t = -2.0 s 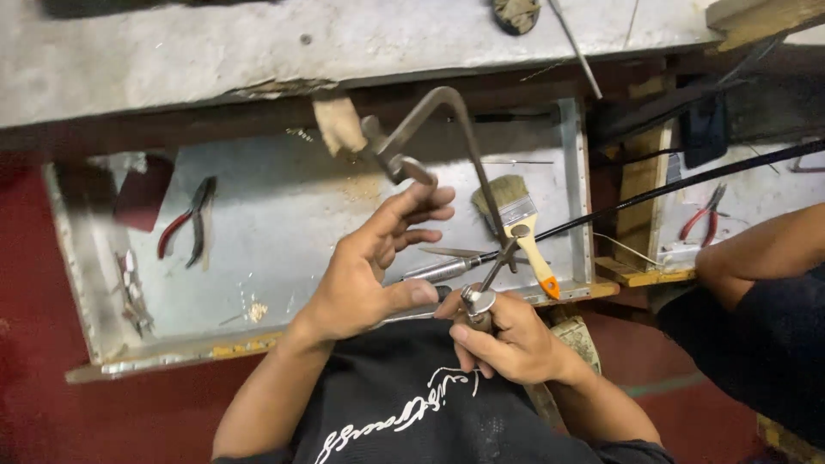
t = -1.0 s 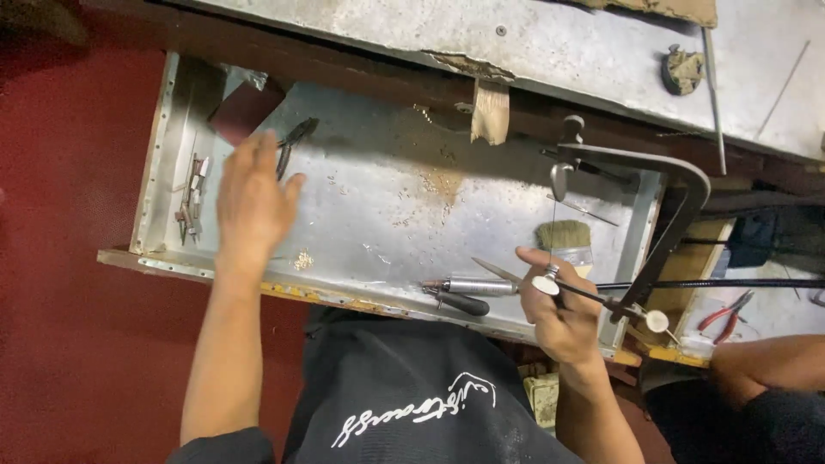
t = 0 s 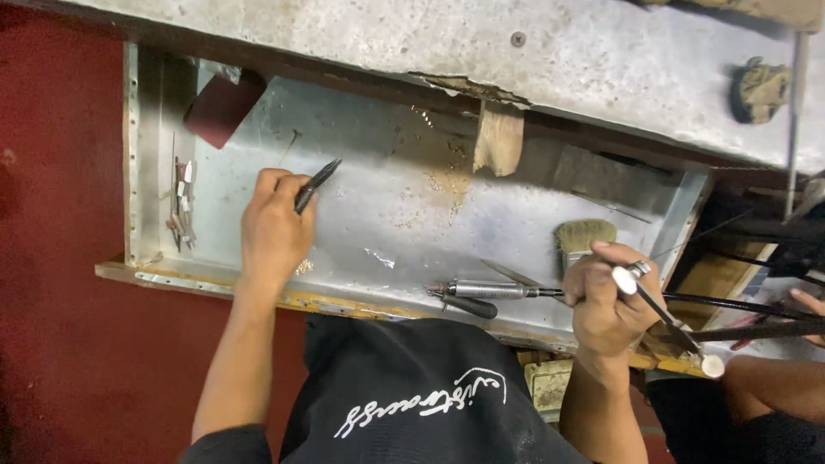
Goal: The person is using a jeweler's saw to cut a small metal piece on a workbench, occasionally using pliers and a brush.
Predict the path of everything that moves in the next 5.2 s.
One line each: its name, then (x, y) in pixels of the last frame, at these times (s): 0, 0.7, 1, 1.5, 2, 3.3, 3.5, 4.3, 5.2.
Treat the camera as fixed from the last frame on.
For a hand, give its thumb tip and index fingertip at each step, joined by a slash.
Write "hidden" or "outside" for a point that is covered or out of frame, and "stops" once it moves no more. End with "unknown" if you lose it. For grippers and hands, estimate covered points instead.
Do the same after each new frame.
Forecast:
jeweler's saw: (709, 316) (677, 308) (678, 313) (589, 310) (636, 318) (723, 289) (715, 295) (546, 233) (552, 172)
red and black handled pliers: (312, 188) (376, 190) (411, 191) (460, 251) (452, 246) (463, 231) (470, 233) (447, 174) (429, 180)
small metal piece: hidden hidden hidden hidden (475, 262) (500, 243) (501, 240) (468, 173) (471, 169)
left hand: (311, 196)/(308, 187) (386, 197)/(372, 188) (390, 195)/(397, 194) (463, 263)/(466, 259) (463, 266)/(464, 259) (434, 258)/(467, 223) (435, 270)/(472, 230) (438, 228)/(454, 168) (435, 237)/(459, 168)
right hand: (600, 264)/(596, 248) (581, 247)/(573, 242) (575, 248)/(577, 240) (476, 278)/(476, 267) (478, 266)/(471, 253) (509, 237)/(509, 234) (512, 239)/(513, 237) (487, 218)/(474, 210) (470, 196)/(488, 216)

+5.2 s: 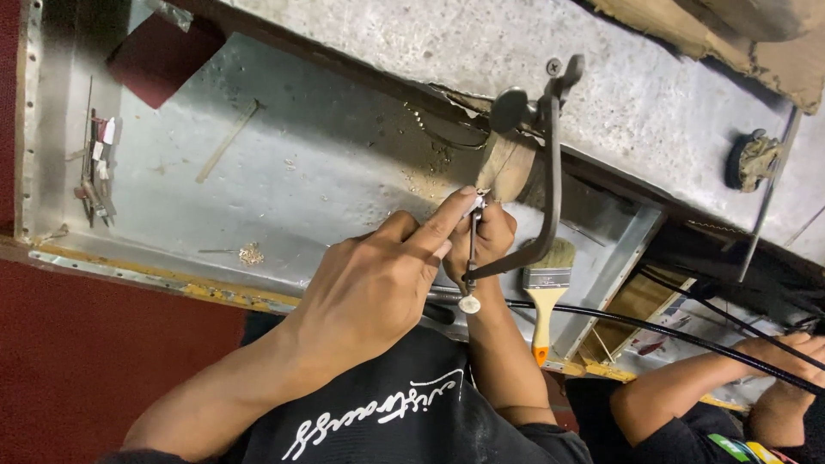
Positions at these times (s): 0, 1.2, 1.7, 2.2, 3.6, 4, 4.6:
jeweler's saw: (549, 200) (489, 228) (488, 229) (475, 224) (481, 227) (500, 222) (505, 204)
red and black handled pliers: (454, 219) (459, 211) (461, 210) (459, 211) (462, 204) (459, 210) (457, 209)
left hand: (430, 261)/(469, 192) (433, 253)/(464, 188) (436, 250)/(468, 185) (426, 253)/(466, 183) (423, 241)/(472, 181) (425, 247)/(470, 184) (416, 243)/(468, 182)
right hand: (464, 212)/(475, 231) (463, 226)/(467, 238) (462, 220)/(469, 247) (469, 209)/(478, 241) (452, 235)/(447, 241) (457, 216)/(458, 233) (468, 189)/(487, 144)

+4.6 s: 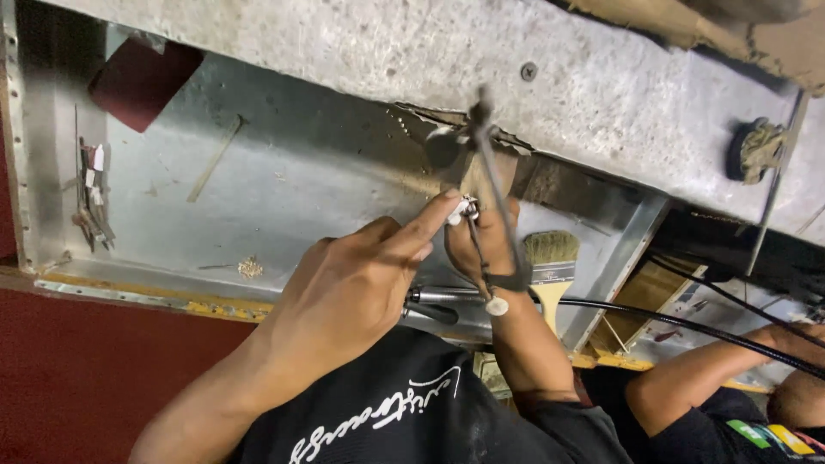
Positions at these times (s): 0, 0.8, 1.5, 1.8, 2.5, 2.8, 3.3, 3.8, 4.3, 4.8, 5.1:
jeweler's saw: (499, 206) (472, 203) (479, 229) (492, 224) (504, 197) (490, 215) (481, 201) (486, 229) (495, 229) (504, 218) (506, 198)
left hand: (404, 259)/(451, 195) (402, 262)/(455, 196) (419, 260)/(456, 203) (408, 267)/(456, 204) (411, 259)/(454, 202) (418, 263)/(454, 204) (417, 263)/(456, 203) (417, 262)/(457, 208) (424, 260)/(456, 204) (419, 258)/(455, 202) (417, 261)/(455, 204)
right hand: (461, 192)/(477, 145) (455, 205)/(476, 221) (449, 240)/(447, 235) (457, 230)/(455, 238) (458, 189)/(469, 144) (463, 215)/(459, 229) (461, 200)/(482, 233) (446, 234)/(443, 247) (446, 236)/(450, 248) (456, 217)/(459, 235) (456, 199)/(466, 151)

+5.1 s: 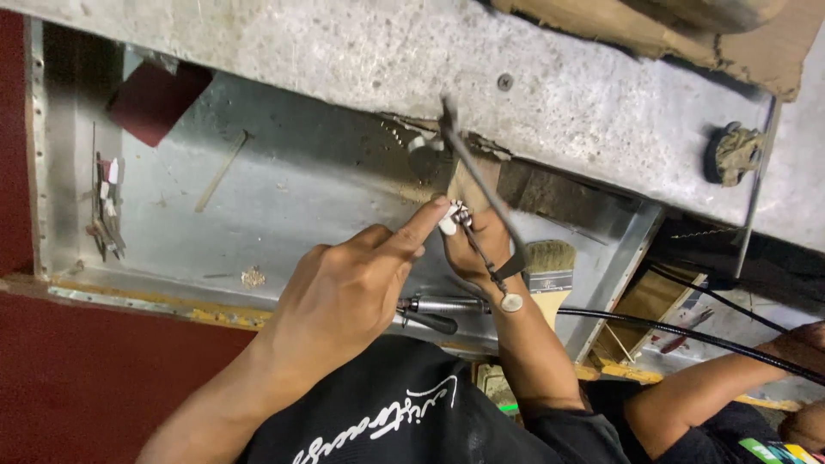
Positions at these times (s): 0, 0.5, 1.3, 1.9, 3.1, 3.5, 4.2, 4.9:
jeweler's saw: (494, 204) (487, 220) (678, 348) (681, 357) (507, 205) (491, 208) (476, 243) (461, 229)
red and black handled pliers: (434, 224) (435, 225) (421, 262) (431, 263) (433, 230) stops
small metal piece: (459, 204) (457, 206) (447, 250) (458, 245) (454, 210) (454, 207) hidden hidden
left hand: (405, 261)/(439, 205) (400, 262)/(439, 203) (392, 295)/(433, 240) (402, 292)/(447, 240) (393, 263)/(438, 204) (393, 262)/(438, 201) (403, 260)/(442, 203) (386, 262)/(438, 200)
right hand: (446, 206)/(454, 160) (458, 220)/(457, 240) (452, 258)/(459, 235) (458, 247)/(467, 237) (440, 223)/(452, 241) (444, 220)/(450, 239) (449, 239)/(457, 261) (460, 229)/(461, 254)

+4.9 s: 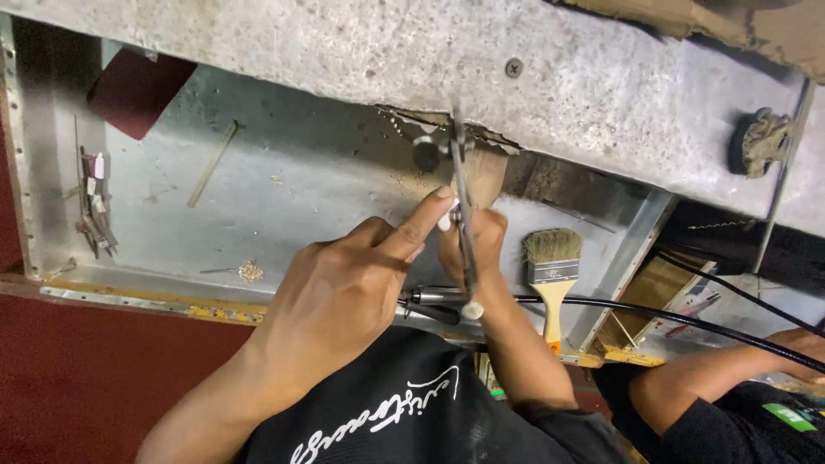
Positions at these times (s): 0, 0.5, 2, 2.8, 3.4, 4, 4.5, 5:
jeweler's saw: (465, 219) (475, 225) (466, 227) (469, 239) (450, 196) (464, 227) (470, 235) (432, 215)
left hand: (387, 260)/(441, 195) (400, 255)/(441, 195) (400, 256)/(443, 195) (404, 259)/(444, 200) (395, 257)/(441, 196) (402, 257)/(443, 193) (404, 257)/(446, 193) (403, 271)/(433, 210)
right hand: (464, 219)/(466, 245) (458, 223)/(467, 250) (464, 224)/(448, 224) (456, 234)/(465, 254) (450, 199)/(466, 235) (461, 226)/(448, 229) (461, 228)/(449, 234) (455, 214)/(459, 233)

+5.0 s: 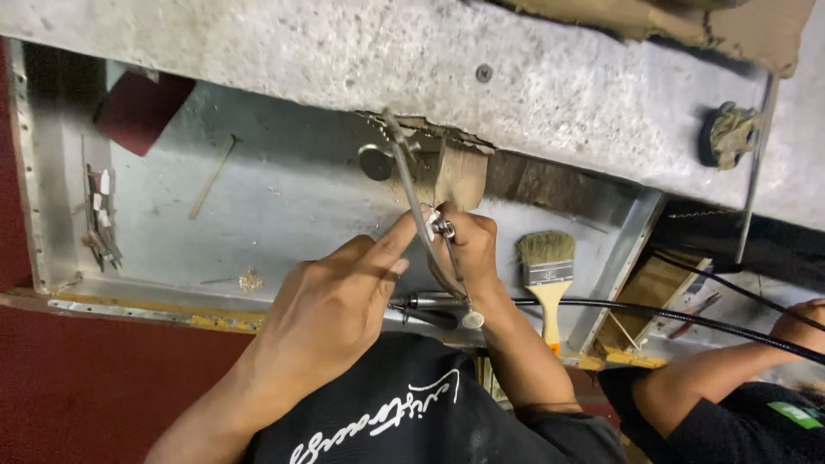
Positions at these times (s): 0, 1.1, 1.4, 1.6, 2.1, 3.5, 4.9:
jeweler's saw: (423, 222) (445, 212) (452, 238) (433, 211) (430, 204) (626, 287) (622, 281)
red and black handled pliers: (416, 235) (417, 223) (416, 221) (413, 223) (415, 227) (261, 227) (245, 178)
left hand: (389, 273)/(415, 214) (390, 265)/(421, 193) (393, 263)/(420, 194) (390, 264)/(419, 198) (392, 264)/(421, 199) (257, 261)/(250, 221) (269, 197)/(236, 184)
right hand: (445, 220)/(449, 238) (440, 216)/(446, 241) (438, 234)/(454, 260) (445, 223)/(448, 241) (439, 222)/(452, 244) (518, 263)/(509, 296) (522, 258)/(512, 294)

